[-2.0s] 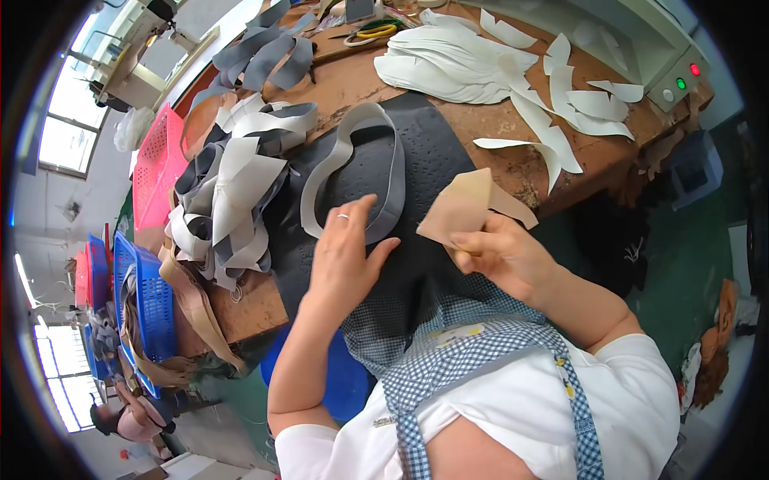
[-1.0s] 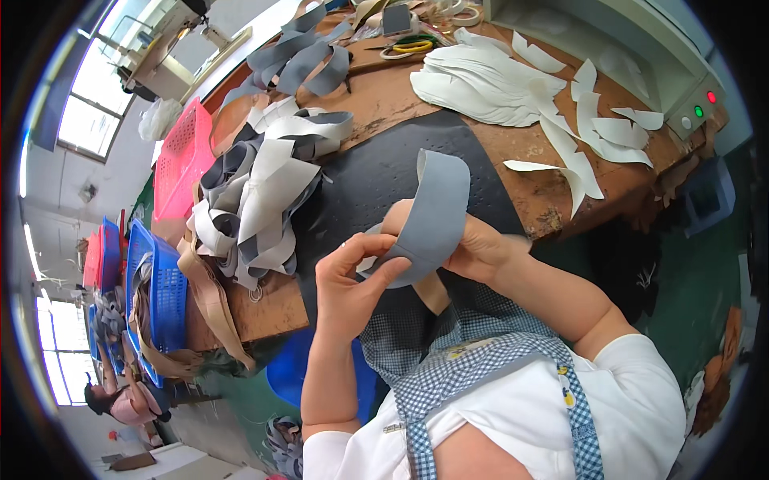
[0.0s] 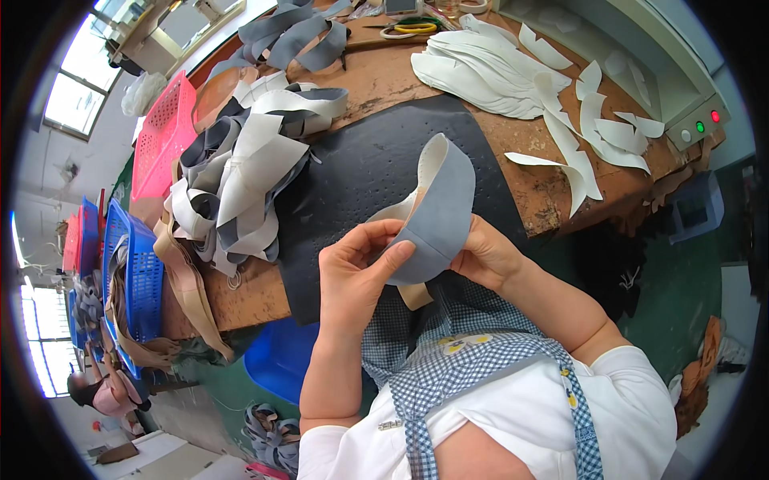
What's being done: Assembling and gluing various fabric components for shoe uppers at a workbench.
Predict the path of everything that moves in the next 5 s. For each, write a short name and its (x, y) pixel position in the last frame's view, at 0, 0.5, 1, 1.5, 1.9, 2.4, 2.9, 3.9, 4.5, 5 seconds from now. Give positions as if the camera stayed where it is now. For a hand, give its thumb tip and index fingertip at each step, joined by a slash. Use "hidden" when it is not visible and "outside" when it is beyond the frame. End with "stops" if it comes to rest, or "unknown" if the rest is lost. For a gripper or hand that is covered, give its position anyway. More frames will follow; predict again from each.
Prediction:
blue-gray shoe upper loop: (440, 216) (438, 212) (445, 218) (441, 209) (427, 159) (440, 187) (440, 209) (421, 218) (411, 201) (424, 132)
tan lining strip: (415, 214) (410, 212) (422, 212) (419, 205) (397, 140) (371, 215) (374, 225) (405, 188) (350, 223) (374, 202)
left hand: (412, 247)/(404, 227) (406, 247)/(399, 234) (408, 261)/(404, 255) (406, 263)/(407, 243) (396, 205)/(390, 198) (413, 231)/(409, 224) (410, 245)/(407, 238) (417, 229)/(417, 222) (398, 232)/(395, 234) (395, 239)/(397, 229)
right hand: (441, 231)/(420, 218) (434, 237)/(419, 219) (449, 233)/(425, 207) (431, 222)/(427, 196) (434, 129)/(414, 116) (427, 198)/(421, 184) (442, 188)/(434, 171) (417, 197)/(410, 184) (399, 163)/(404, 140) (440, 134)/(448, 104)

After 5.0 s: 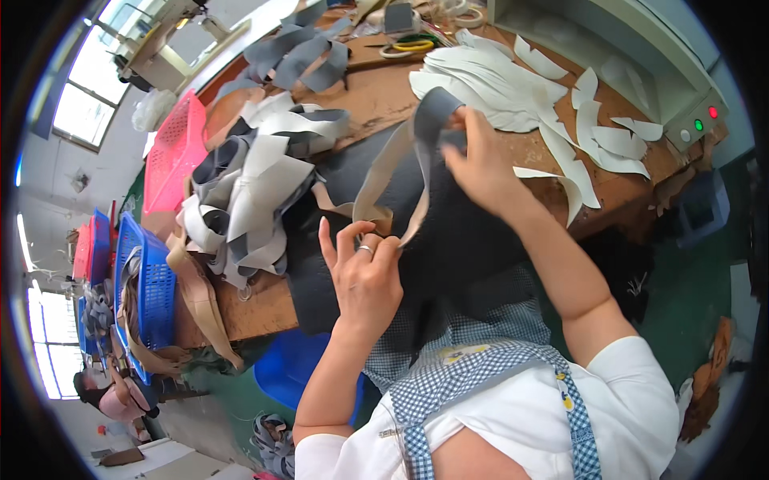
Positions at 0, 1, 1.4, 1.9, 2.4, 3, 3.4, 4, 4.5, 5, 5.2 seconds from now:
blue-gray shoe upper loop: (421, 150) (408, 217) (389, 225) (382, 240) (382, 235) (374, 226) (379, 232) (383, 237) (384, 237) (381, 229) (387, 229)
tan lining strip: (375, 218) (446, 171) (426, 180) (413, 193) (407, 197) (415, 202) (416, 202) (424, 208) (425, 210) (418, 212) (416, 209)
left hand: (395, 253)/(396, 243) (387, 230)/(389, 212) (376, 239)/(384, 217) (394, 248)/(402, 226) (364, 243)/(394, 232) (399, 249)/(390, 234) (402, 248)/(396, 238) (394, 251)/(388, 241) (392, 253)/(390, 249) (386, 248)/(384, 249) (393, 251)/(389, 251)
right hand: (437, 151)/(444, 121) (449, 251)/(449, 209) (443, 264)/(442, 220) (434, 269)/(436, 226) (435, 261)/(438, 227) (430, 266)/(437, 262) (428, 257)/(438, 255) (426, 269)/(430, 269) (425, 267)/(433, 270) (419, 268)/(427, 271) (413, 263)/(421, 265)

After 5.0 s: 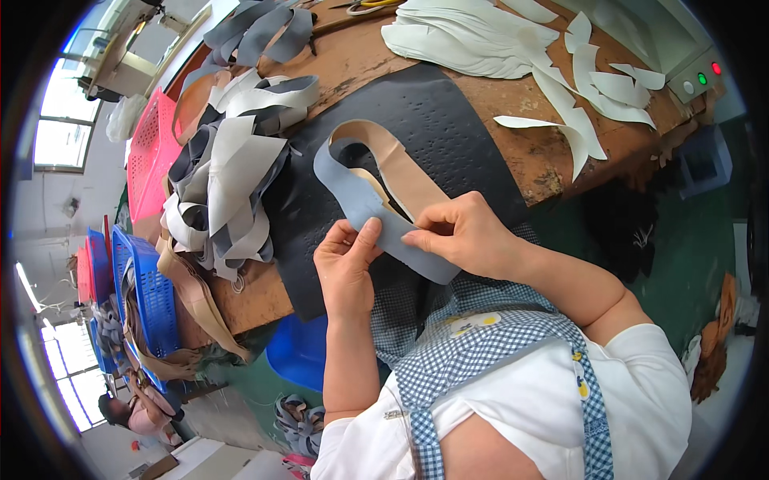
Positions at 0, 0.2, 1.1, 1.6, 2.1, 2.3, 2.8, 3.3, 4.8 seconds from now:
blue-gray shoe upper loop: (363, 202) (369, 200) (373, 195) (391, 149) (444, 160) (350, 191) (349, 180) (360, 205) (372, 221)
tan lining strip: (402, 178) (399, 174) (390, 153) (309, 153) (358, 246) (374, 241) (410, 213) (372, 238) (413, 234)
left hand: (372, 221)/(369, 222) (379, 224)/(376, 224) (383, 211)/(364, 197) (412, 229)/(414, 206) (422, 264)/(419, 239) (426, 246)/(413, 226) (406, 232)/(401, 215) (452, 228)/(416, 220) (417, 261)/(379, 232)
right hand: (410, 240)/(420, 242) (402, 235)/(412, 235) (395, 204)/(401, 203) (417, 204)/(404, 195) (411, 239)/(405, 221) (418, 194)/(432, 179) (433, 181)/(431, 202) (439, 198)/(431, 190) (420, 222)/(415, 206)

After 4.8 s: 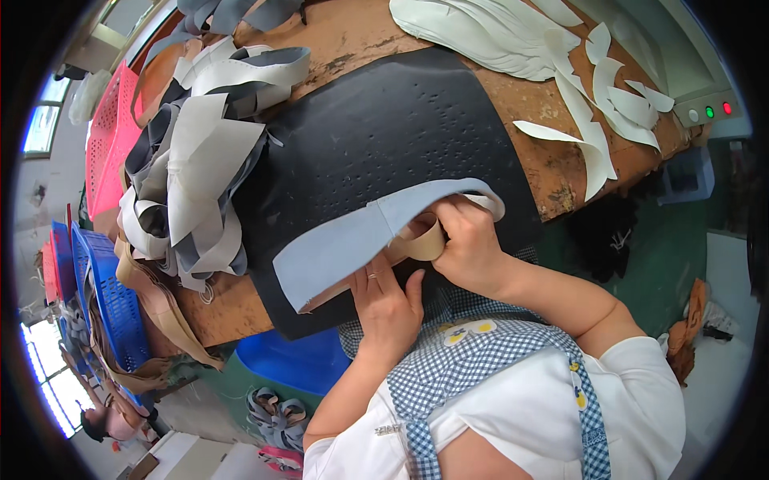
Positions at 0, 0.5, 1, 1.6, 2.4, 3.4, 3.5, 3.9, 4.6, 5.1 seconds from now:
blue-gray shoe upper loop: (367, 228) (372, 224) (375, 223) (381, 215) (401, 204) (406, 210) (406, 211) (408, 216) (410, 218) (332, 161)
tan lining strip: (415, 246) (427, 244) (427, 223) (441, 217) (455, 211) (478, 208) (479, 207) (487, 203) (489, 189) (376, 257)
left hand: (415, 274)/(374, 241) (448, 288)/(400, 235) (443, 289)/(399, 229) (470, 277)/(426, 212) (467, 283)/(426, 209) (476, 289)/(459, 197) (478, 288)/(463, 195) (486, 289)/(471, 195) (494, 287)/(487, 195) (451, 254)/(434, 192)
right hand: (423, 233)/(421, 216) (428, 223)/(428, 209) (452, 203)/(450, 198) (463, 207)/(468, 199) (477, 202)/(478, 200) (500, 194)/(500, 192) (499, 194)/(499, 192) (507, 196)/(509, 194) (517, 188)/(532, 177) (437, 136)/(429, 125)

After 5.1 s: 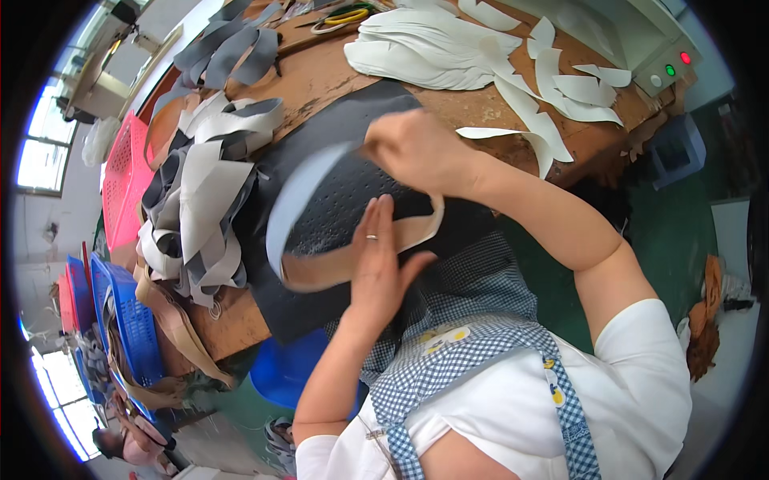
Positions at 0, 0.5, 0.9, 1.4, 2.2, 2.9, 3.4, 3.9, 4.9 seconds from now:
blue-gray shoe upper loop: (303, 186) (354, 156) (357, 148) (359, 148) (371, 151) (366, 145) (368, 152) (368, 154) (359, 172)
tan lining strip: (346, 262) (395, 191) (343, 227) (311, 235) (406, 185) (402, 196) (424, 173) (430, 170) (406, 187)
left hand: (417, 256)/(389, 202) (369, 253)/(371, 211) (373, 255)/(379, 232) (368, 223)/(365, 220) (390, 224)/(388, 217) (383, 190)/(386, 210) (393, 212)/(387, 218) (387, 214)/(381, 221) (392, 235)/(392, 219)
right hand: (383, 154)/(377, 147) (424, 177)/(419, 166) (394, 216)/(382, 209) (387, 222)/(389, 213) (420, 152)/(415, 155) (423, 168)/(418, 183) (432, 217)/(415, 196) (421, 237)/(406, 205) (418, 191)/(412, 178)

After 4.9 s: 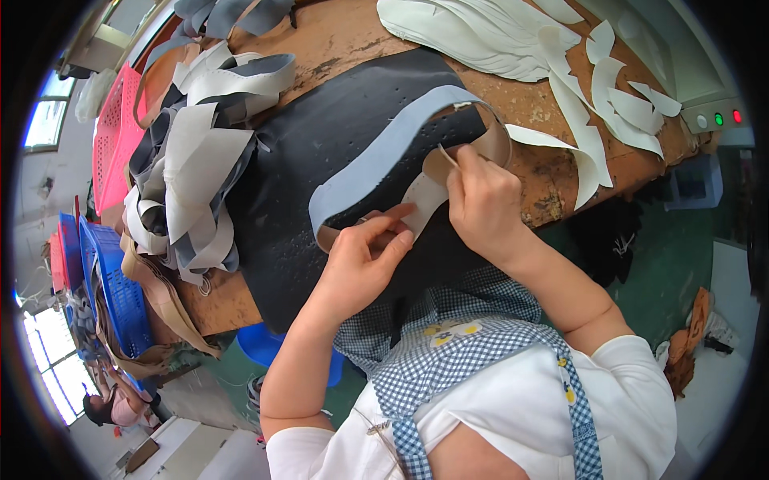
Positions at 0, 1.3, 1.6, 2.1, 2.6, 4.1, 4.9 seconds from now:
blue-gray shoe upper loop: (380, 156) (386, 163) (391, 163) (387, 168) (384, 162) (348, 181) (317, 168)
tan lining strip: (433, 182) (432, 186) (431, 187) (432, 187) (434, 182) (419, 191) (420, 193)
left hand: (410, 236)/(411, 215) (393, 248)/(388, 251) (392, 248)/(386, 255) (389, 248)/(383, 256) (388, 250)/(383, 257) (376, 276)/(378, 254) (369, 257)/(363, 247)
right hand: (446, 189)/(442, 172) (429, 255)/(413, 208) (430, 254)/(414, 208) (427, 280)/(408, 241) (421, 278)/(403, 237) (411, 263)/(400, 246) (417, 265)/(398, 249)

